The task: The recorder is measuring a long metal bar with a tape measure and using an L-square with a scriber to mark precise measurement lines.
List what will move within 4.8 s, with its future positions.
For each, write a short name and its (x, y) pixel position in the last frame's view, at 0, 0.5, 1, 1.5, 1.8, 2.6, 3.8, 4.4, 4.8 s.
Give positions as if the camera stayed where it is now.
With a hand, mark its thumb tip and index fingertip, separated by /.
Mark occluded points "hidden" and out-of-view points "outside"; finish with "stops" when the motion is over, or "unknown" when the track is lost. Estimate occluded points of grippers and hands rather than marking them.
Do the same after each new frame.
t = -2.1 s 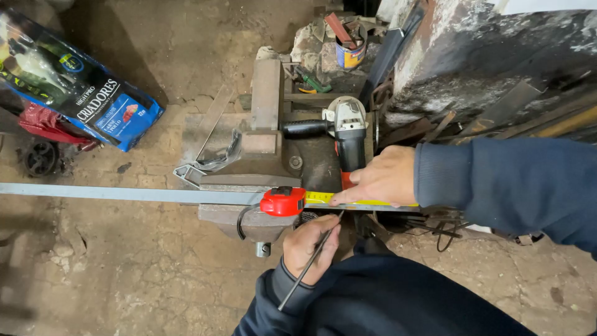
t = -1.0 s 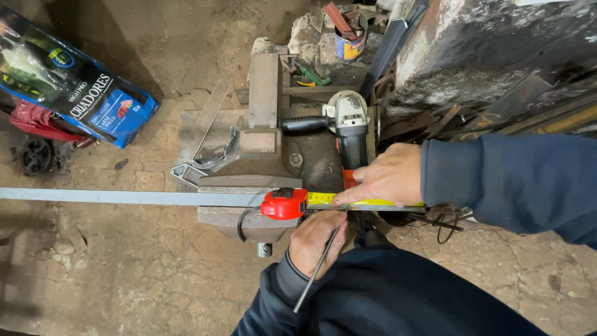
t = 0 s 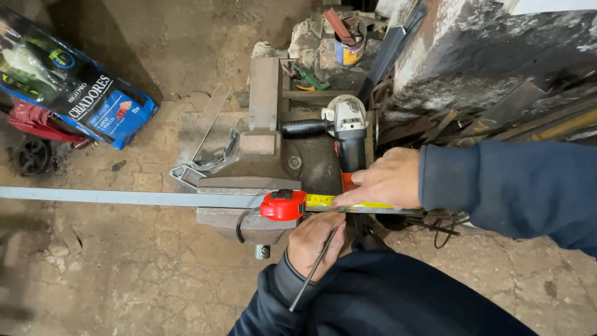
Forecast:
red tape measure with yellow blade: (283, 205) (280, 202) (284, 201) (185, 197) (185, 196) (226, 198) stops
thin metal scriber: (317, 261) (319, 293) (272, 221) (174, 214) (175, 212) (193, 237) (286, 259) stops
left hand: (342, 228)/(341, 216) (347, 255)/(351, 243) (282, 213)/(281, 192) (183, 213)/(177, 186) (176, 206)/(177, 183) (214, 220)/(184, 204) (313, 223)/(309, 212) (314, 222)/(309, 212) (314, 222)/(309, 217)
right hand: (386, 200)/(332, 205) (384, 198)/(328, 203) (377, 195)/(331, 203) (351, 187)/(310, 194) (334, 188)/(296, 196) (334, 195)/(293, 200) (329, 201)/(294, 200) (329, 204)/(294, 201) (325, 205)/(295, 200)

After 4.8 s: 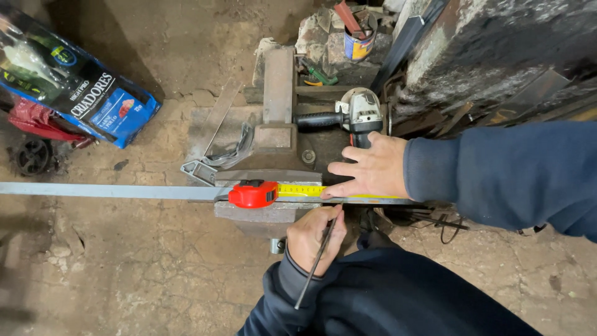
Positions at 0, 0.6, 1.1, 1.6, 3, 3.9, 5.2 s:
red tape measure with yellow blade: (253, 194) (254, 196) (252, 196) (257, 191) (176, 194) (181, 191) (175, 191)
thin metal scriber: (318, 258) (315, 255) (307, 279) (248, 212) (162, 212) (183, 222) (281, 253)
left hand: (343, 216)/(337, 212) (343, 217)/(340, 207) (340, 237)/(340, 227) (261, 204)/(247, 186) (173, 206)/(167, 180) (199, 208)/(175, 195) (306, 220)/(305, 211)
right hand: (353, 199)/(322, 194) (354, 198)/(320, 196) (359, 185)/(319, 195) (355, 183)/(318, 190) (312, 193)/(285, 193) (308, 187)/(274, 198) (307, 193)/(276, 199)

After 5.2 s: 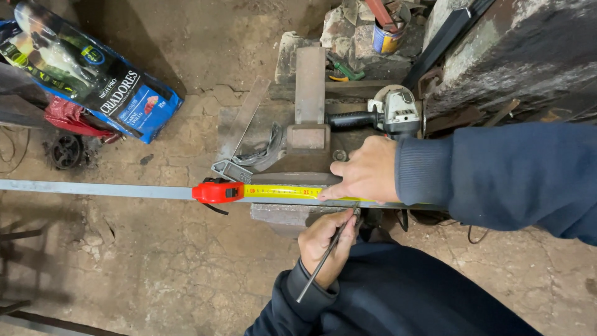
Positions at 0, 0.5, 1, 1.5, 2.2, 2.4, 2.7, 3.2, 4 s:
thin metal scriber: (327, 255) (330, 256) (336, 259) (327, 256) (335, 259) (330, 263) (318, 269) (298, 261) (310, 252)
left hand: (352, 220)/(350, 211) (356, 221)/(353, 212) (360, 219)/(354, 214) (355, 219)/(351, 213) (358, 222)/(354, 215) (359, 225)/(356, 220) (354, 236)/(350, 230) (324, 233)/(323, 218) (337, 222)/(334, 211)

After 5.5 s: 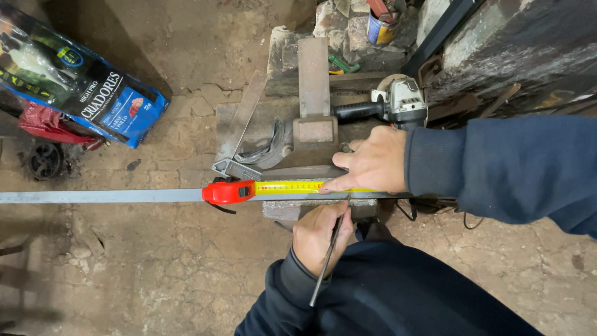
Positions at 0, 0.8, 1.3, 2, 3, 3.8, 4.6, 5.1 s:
thin metal scriber: (329, 253) (320, 250) (328, 255) (312, 257) (298, 249) (300, 246) (303, 251) (300, 244)
left hand: (350, 215)/(344, 204) (347, 214)/(344, 204) (350, 214)/(344, 208) (342, 222)/(339, 215) (323, 216)/(320, 208) stops
right hand: (354, 182)/(320, 192) (355, 183)/(320, 193) (356, 182)/(321, 194) (349, 182)/(311, 189) (346, 181)/(306, 188) (349, 181)/(305, 190) (342, 178)/(304, 189) (342, 181)/(306, 189)

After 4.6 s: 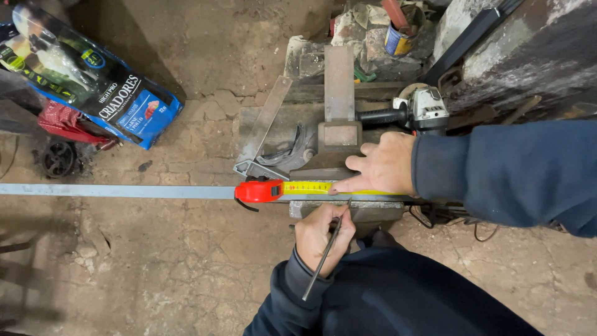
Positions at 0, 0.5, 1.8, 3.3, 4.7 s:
red tape measure with yellow blade: (258, 191) (259, 191) (260, 190) (227, 188) (199, 186)
thin metal scriber: (326, 252) (323, 245) (332, 253) (215, 204) (186, 214)
left hand: (349, 214)/(343, 210) (348, 214)/(345, 206) (353, 218)/(349, 210) (226, 200)/(221, 176) (194, 199)/(170, 173)
right hand: (366, 181)/(328, 190) (366, 184)/(329, 191) (371, 181)/(329, 189) (348, 188)/(328, 189) (323, 182)/(295, 189)

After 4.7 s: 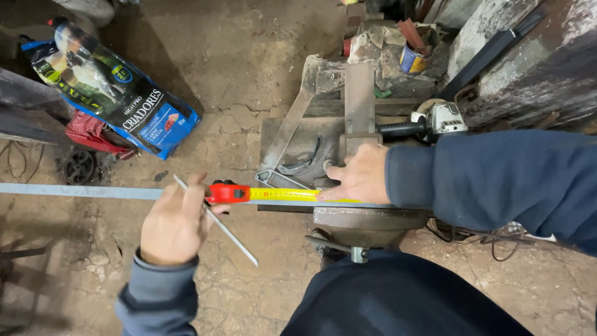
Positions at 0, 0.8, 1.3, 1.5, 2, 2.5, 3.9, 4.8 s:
thin metal scriber: (215, 220) (320, 255) (323, 253) (325, 256) (328, 258) (321, 259) (324, 251) (301, 257)
left hand: (223, 206)/(203, 181) (345, 225)/(341, 217) (346, 223)/(343, 215) (348, 224)/(344, 216) (349, 221)/(345, 212) (346, 223)/(344, 215) (348, 222)/(344, 220) (329, 225)/(326, 216)

